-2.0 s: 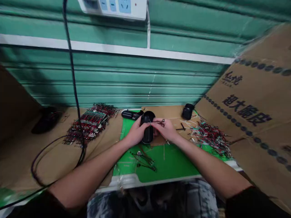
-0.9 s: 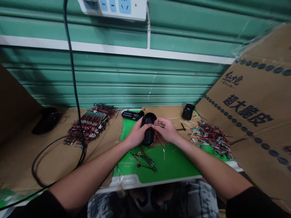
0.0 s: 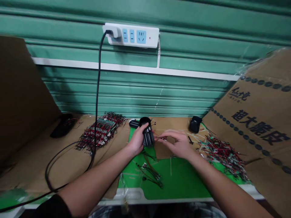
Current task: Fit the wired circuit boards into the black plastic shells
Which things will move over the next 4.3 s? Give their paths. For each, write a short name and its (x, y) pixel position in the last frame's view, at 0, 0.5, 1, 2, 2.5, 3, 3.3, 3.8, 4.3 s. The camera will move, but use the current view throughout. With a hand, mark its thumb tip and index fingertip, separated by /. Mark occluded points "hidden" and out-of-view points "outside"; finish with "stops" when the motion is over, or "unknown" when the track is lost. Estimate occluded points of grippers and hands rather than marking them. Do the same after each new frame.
black plastic shell: (147, 131) (154, 138) (158, 144) (156, 133) (166, 122) (159, 120) stops
black plastic shell: (135, 124) (135, 124) (135, 124) (135, 124) (145, 125) (154, 128) (155, 128) (157, 127) (160, 125)
small wired circuit board: (151, 133) (156, 133) (160, 137) (159, 131) hidden hidden hidden hidden hidden
left hand: (149, 124)/(149, 126) (160, 140)/(157, 132) (162, 137)/(162, 133) (148, 124)/(151, 126) (143, 129)/(136, 121) (148, 131)/(145, 126) (149, 132)/(145, 126) (150, 131)/(146, 126) (152, 134)/(150, 126)
right hand: (159, 141)/(158, 138) (166, 129)/(165, 130) (162, 129)/(161, 129) (164, 135)/(162, 133) (171, 128)/(171, 127) (167, 127)/(164, 121) (169, 128)/(167, 117) (167, 130)/(169, 125) (170, 128)/(169, 125)

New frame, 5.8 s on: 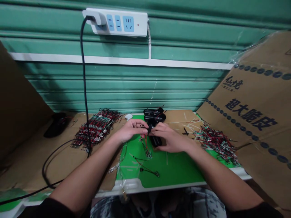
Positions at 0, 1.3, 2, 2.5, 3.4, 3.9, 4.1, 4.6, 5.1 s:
small wired circuit board: (145, 130) (152, 126) (152, 129) (145, 120) (149, 120) (149, 119) (171, 111) (156, 127) (155, 126)
wired circuit board strip: (144, 130) (151, 126) (151, 130) (144, 121) (148, 121) (148, 120) (156, 144) (152, 144) (152, 144)
left hand: (148, 132)/(148, 129) (153, 127)/(152, 129) (150, 130)/(150, 134) (144, 121)/(145, 123) (149, 122)/(148, 123) (149, 123)/(148, 124) (156, 144)/(155, 146) (155, 128)/(149, 136) (154, 127)/(152, 128)
right hand: (156, 148)/(147, 137) (153, 125)/(154, 125) (151, 127)/(155, 130) (155, 126)/(156, 125) (158, 126)/(156, 127) (165, 118)/(163, 120) (170, 112)/(171, 113) (158, 126)/(158, 123) (157, 127)/(157, 125)

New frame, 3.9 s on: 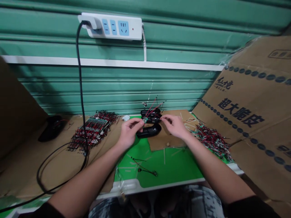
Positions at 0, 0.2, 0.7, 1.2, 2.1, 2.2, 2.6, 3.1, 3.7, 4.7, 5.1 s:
black plastic shell: (149, 131) (149, 131) (149, 131) (149, 131) (149, 131) (149, 131) (149, 131) (150, 133) (142, 125) (144, 129) (145, 130)
small wired circuit board: (146, 120) (167, 112) (153, 127) (152, 126) (152, 126) (152, 126) (152, 127) (156, 123) (155, 120) (150, 126) (150, 127)
wired circuit board strip: (145, 121) (154, 143) (149, 144) (149, 144) (149, 144) (149, 144) (149, 144) (149, 144) (149, 144) hidden hidden
left hand: (146, 123)/(145, 124) (154, 144)/(152, 146) (152, 129)/(147, 136) (151, 128)/(149, 128) (152, 127)/(149, 128) (152, 126)/(148, 127) (150, 127)/(148, 125) (147, 138)/(151, 128) (151, 129)/(145, 126) (152, 126)/(150, 125) (151, 127)/(149, 124)
right hand: (162, 119)/(160, 120) (167, 112)/(167, 113) (155, 126)/(154, 123) (153, 127)/(154, 125) (154, 127)/(155, 126) (155, 126)/(155, 125) (155, 128)/(153, 130) (159, 124)/(155, 121) (156, 123)/(155, 119) (152, 127)/(150, 124) (151, 129)/(149, 125)

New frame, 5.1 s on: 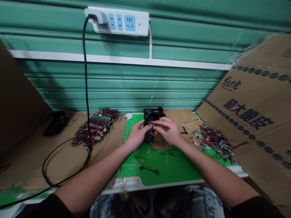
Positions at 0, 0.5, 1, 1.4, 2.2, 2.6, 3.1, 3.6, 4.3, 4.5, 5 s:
black plastic shell: (150, 128) (151, 128) (150, 129) (150, 130) (150, 131) (150, 132) (150, 131) (144, 126) (144, 126) (148, 130) (152, 135)
small wired circuit board: (153, 125) (153, 126) (154, 127) (153, 127) (154, 127) (154, 128) (153, 127) (147, 124) (147, 122) (151, 126) (155, 128)
left hand: (154, 125)/(152, 122) (154, 125)/(152, 123) (154, 126)/(152, 124) (154, 126)/(152, 124) (154, 127)/(152, 125) (154, 127)/(151, 125) (153, 126)/(150, 125) (148, 123)/(145, 122) (150, 126)/(147, 123) (155, 130)/(150, 124) (157, 126)/(156, 124)
right hand: (155, 128)/(152, 123) (153, 126)/(154, 125) (152, 127)/(155, 131) (152, 128)/(154, 131) (153, 127)/(155, 131) (152, 127)/(155, 132) (151, 128)/(155, 132) (154, 131)/(151, 127) (159, 123)/(157, 122) (160, 122)/(159, 124) (158, 122)/(156, 123)

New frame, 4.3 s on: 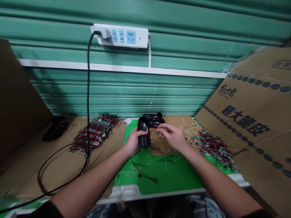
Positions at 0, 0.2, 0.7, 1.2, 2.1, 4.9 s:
black plastic shell: (144, 132) (147, 136) (151, 142) (151, 142) (148, 139) (153, 114)
small wired circuit board: (147, 128) (151, 132) (154, 134) (155, 135) (153, 135) hidden
left hand: (149, 132)/(147, 129) (154, 136)/(150, 130) (156, 132)/(156, 129) (154, 131)/(156, 131) (148, 127)/(151, 133) (149, 132)/(146, 134)
right hand: (158, 129)/(157, 128) (159, 128)/(158, 130) (157, 129)/(155, 129) (158, 129)/(155, 129) (158, 136)/(154, 133) unknown

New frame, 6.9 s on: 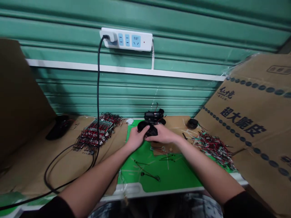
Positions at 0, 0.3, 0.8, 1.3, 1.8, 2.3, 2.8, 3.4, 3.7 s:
black plastic shell: (147, 129) (140, 127) (142, 129) (141, 131) (142, 132) (141, 132) (143, 131) (142, 132) (144, 133)
wired circuit board strip: (152, 148) (152, 148) (156, 132) (153, 131) (154, 129) (153, 132) (153, 133) (153, 135) (153, 136)
left hand: (151, 126)/(148, 131) (143, 122)/(142, 126) (151, 129)/(147, 130) (154, 131)/(148, 129) (155, 132)/(150, 131) (153, 133)/(149, 132) (153, 134)/(150, 133) (151, 136)/(150, 134) (151, 138)/(149, 137)
right hand: (147, 141)/(147, 135) (153, 153)/(154, 144) (157, 136)/(157, 133) (152, 134)/(155, 132) (153, 130)/(156, 129) (154, 131)/(156, 133) (156, 134)/(157, 135) (156, 137)/(156, 137) (156, 138)/(157, 138)

